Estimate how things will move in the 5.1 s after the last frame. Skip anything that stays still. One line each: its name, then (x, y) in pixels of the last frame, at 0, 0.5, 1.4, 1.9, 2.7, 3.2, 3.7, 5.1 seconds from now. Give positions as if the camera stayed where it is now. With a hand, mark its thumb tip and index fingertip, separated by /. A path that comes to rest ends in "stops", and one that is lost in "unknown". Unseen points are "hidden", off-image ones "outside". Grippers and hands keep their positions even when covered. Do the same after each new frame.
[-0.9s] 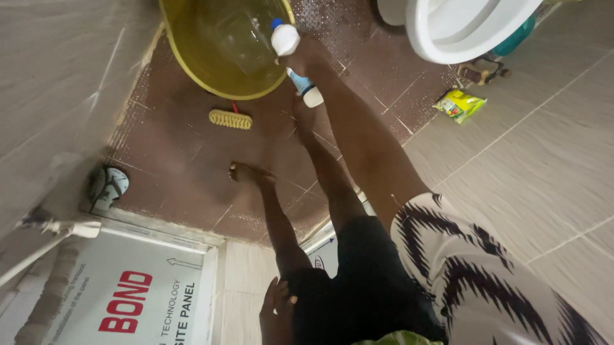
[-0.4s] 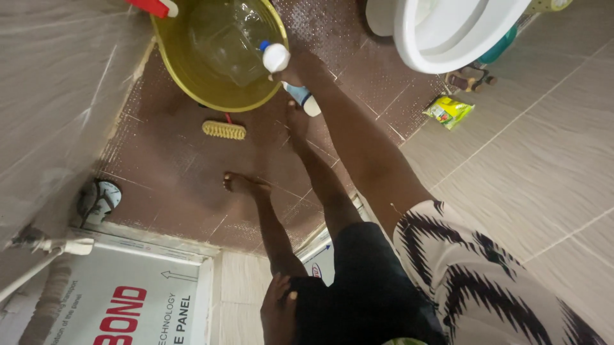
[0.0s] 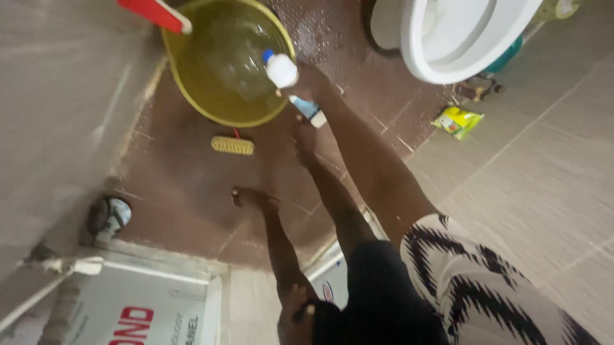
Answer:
white bottle with blue cap: (293, 87) (285, 93) (282, 92) (265, 127) (399, 207) (499, 128) (522, 41) (417, 39)
left hand: (305, 306)/(298, 291) (306, 310)/(292, 292) (303, 303)/(290, 289) (318, 286)/(303, 268) outside/(579, 267) outside (562, 77)/(541, 83) unknown
right hand: (275, 96)/(285, 62) (271, 100)/(289, 81) (274, 106)/(286, 71) (280, 148)/(287, 115) outside outside outside (458, 18)/(472, 25)

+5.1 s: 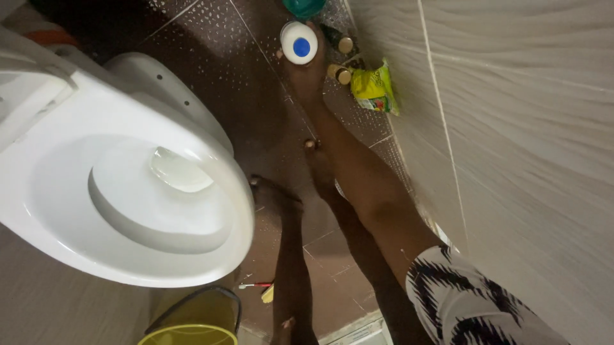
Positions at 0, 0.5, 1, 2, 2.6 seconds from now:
white bottle with blue cap: (299, 44) (292, 31) outside stops
right hand: (283, 50)/(309, 24) (270, 51)/(309, 16) (275, 120)/(281, 87) unknown

